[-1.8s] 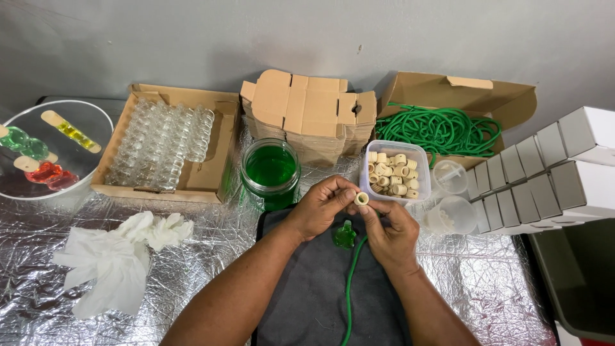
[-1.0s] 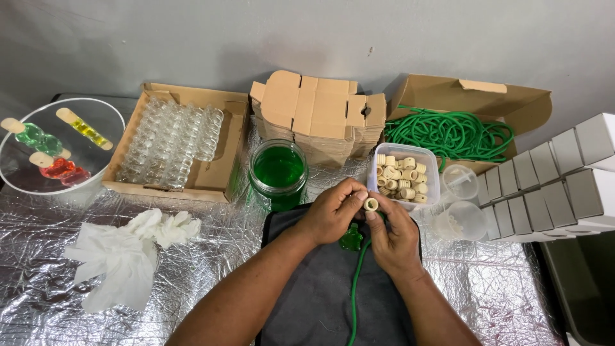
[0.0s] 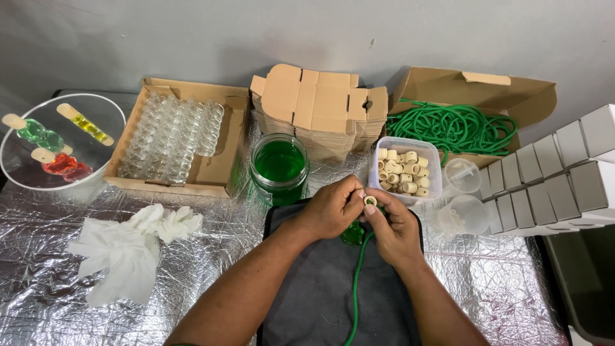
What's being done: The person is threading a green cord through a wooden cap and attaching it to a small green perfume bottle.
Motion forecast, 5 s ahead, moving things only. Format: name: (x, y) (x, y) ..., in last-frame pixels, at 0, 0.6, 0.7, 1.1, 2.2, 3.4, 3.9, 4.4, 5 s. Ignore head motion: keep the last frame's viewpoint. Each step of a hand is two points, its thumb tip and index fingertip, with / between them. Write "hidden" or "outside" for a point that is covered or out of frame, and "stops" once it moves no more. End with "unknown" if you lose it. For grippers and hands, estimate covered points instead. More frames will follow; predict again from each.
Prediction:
wooden bottle cap: (370, 202) (367, 203) (364, 205) (333, 211) (351, 230) (351, 231) (352, 229) stops
green cord: (357, 277) (357, 282) (356, 285) (431, 279) (423, 245) (415, 232) (408, 238) (324, 247) (320, 250)
left hand: (361, 192)/(356, 200) (364, 193)/(356, 201) (357, 196)/(351, 205) (326, 204)/(322, 219) (342, 234)/(335, 241) (316, 250)/(309, 252) (304, 261)/(295, 264) (291, 270)/(282, 273) (283, 281)/(274, 283)
right hand: (369, 208)/(368, 187) (362, 208)/(362, 184) (362, 214)/(360, 191) (427, 230)/(419, 210) (348, 237)/(347, 219) (348, 236)/(347, 223) (349, 235)/(348, 222) (348, 234)/(350, 223) (352, 231)/(352, 217)

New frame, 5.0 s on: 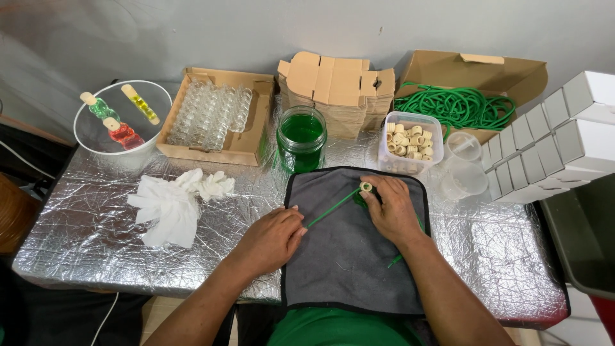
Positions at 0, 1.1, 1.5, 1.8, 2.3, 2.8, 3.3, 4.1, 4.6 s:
wooden bottle cap: (366, 187) (371, 184) (372, 183) (372, 181) (379, 168) (378, 183) (393, 168) (391, 160) (395, 152)
green cord: (335, 207) (339, 206) (340, 207) (339, 208) (398, 223) (399, 240) (397, 211) (375, 172) (386, 180)
left hand: (303, 231)/(295, 236) (303, 239)/(294, 243) (301, 242)/(292, 246) (305, 241)/(297, 244) (360, 190)/(358, 186) (359, 190)/(353, 200) (373, 191)/(369, 204) (362, 187)/(353, 200) (386, 182)/(380, 195)
right hand: (364, 192)/(363, 179) (370, 188)/(369, 175) (372, 187)/(370, 173) (373, 185)/(371, 169) (381, 178)/(373, 158) (380, 190)/(375, 174) (392, 175)/(393, 157) (391, 163)/(384, 143) (391, 161)/(388, 138)

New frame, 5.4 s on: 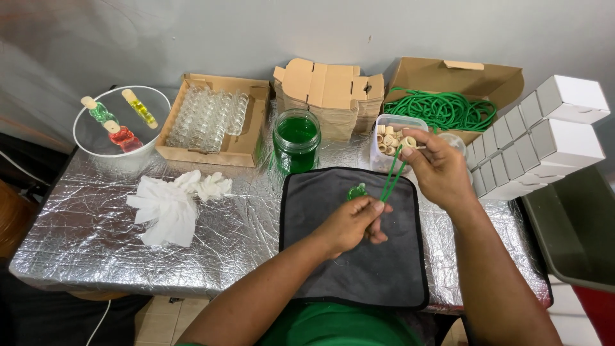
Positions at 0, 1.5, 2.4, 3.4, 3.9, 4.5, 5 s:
wooden bottle cap: (408, 143) (395, 205) stops
green cord: (393, 175) (360, 196) (368, 202) (374, 211) stops
left hand: (379, 204)/(387, 210) (326, 186)/(326, 180) (345, 203)/(349, 198) (359, 227)/(364, 227) stops
right hand: (406, 149)/(406, 127) (391, 208)/(393, 197) (407, 183)/(405, 173) (361, 169)/(386, 164) (360, 167)/(386, 163) (358, 165)/(387, 162) (368, 154)/(383, 158)

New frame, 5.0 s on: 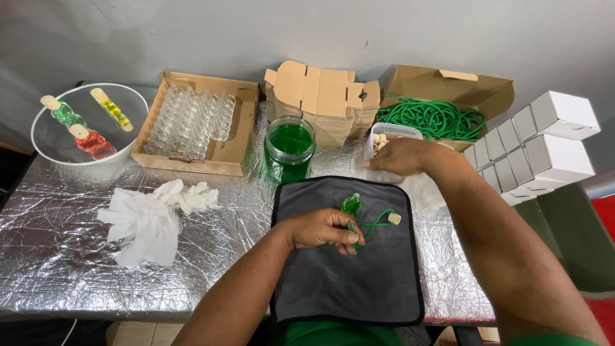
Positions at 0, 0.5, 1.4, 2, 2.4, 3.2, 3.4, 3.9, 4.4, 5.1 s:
wooden bottle cap: (394, 218) (394, 218) hidden hidden hidden (416, 272) (417, 270) (419, 268) (419, 267) hidden
green cord: (375, 225) (370, 222) (362, 199) (384, 216) (400, 227) (386, 208) (398, 247) (396, 242) (405, 252) (365, 187)
left hand: (357, 239)/(361, 238) (356, 215)/(363, 213) (373, 197)/(376, 199) (381, 217)/(383, 211) (381, 213)/(383, 211) (378, 203)/(378, 203) (380, 211)/(378, 201) (363, 222)/(363, 214) (369, 186)/(373, 180) (358, 189)/(361, 179)
right hand: (365, 164)/(378, 167) (388, 158)/(377, 149) (361, 213)/(366, 187) (389, 221)/(388, 210) (400, 236)/(402, 209) (387, 213)/(385, 201) (386, 207)/(383, 202) (395, 205)/(391, 202) (384, 195)/(378, 194) (372, 188)/(366, 188)

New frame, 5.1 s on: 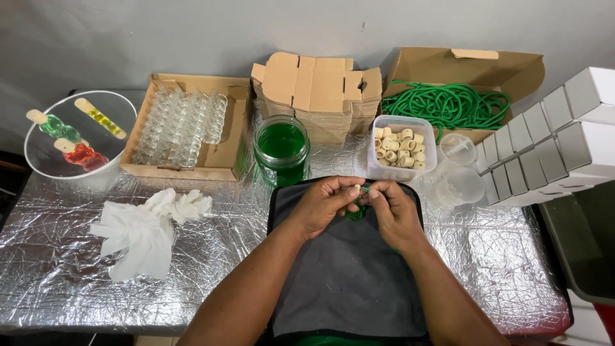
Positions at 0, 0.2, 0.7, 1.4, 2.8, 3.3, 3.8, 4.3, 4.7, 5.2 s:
green cord: (365, 190) (364, 192) (364, 194) (365, 194) (376, 198) stops
small wooden bead: (357, 187) (357, 189) (357, 191) (359, 192) hidden (359, 195) (362, 198) stops
left hand: (358, 192)/(362, 180) (358, 192)/(362, 181) (358, 195)/(362, 183) (359, 195)/(360, 188) (363, 194)/(362, 189) (354, 190)/(352, 201) (358, 196)/(351, 205) (354, 198)/(346, 208) stops
right hand: (373, 191)/(366, 192) (372, 192)/(365, 193) (371, 191)/(365, 193) (372, 193)/(367, 199) (369, 195)/(365, 192) (365, 197)/(364, 185) (360, 200)/(355, 189) (359, 202)/(352, 193) stops

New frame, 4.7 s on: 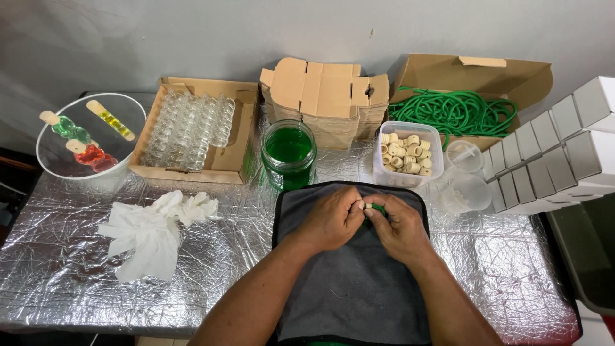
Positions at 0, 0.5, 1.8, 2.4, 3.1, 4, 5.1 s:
wooden bottle cap: hidden hidden (417, 272) (397, 257) (397, 255) stops
green cord: (379, 209) (379, 206) (395, 252) (384, 222) (375, 221) stops
small wooden bead: (369, 206) (369, 204) (371, 201) (375, 183) (367, 187) stops
left hand: (360, 203)/(354, 213) (361, 204)/(352, 214) (365, 191)/(366, 198) (372, 169)/(375, 171) (371, 172)/(373, 184) (361, 165)/(367, 172) (364, 167)/(365, 181)
right hand: (366, 208)/(362, 198) (369, 207)/(363, 200) (375, 208)/(372, 194) (382, 178)/(375, 178) (369, 182)/(363, 187) (373, 183)/(361, 186) (374, 184)/(362, 187)

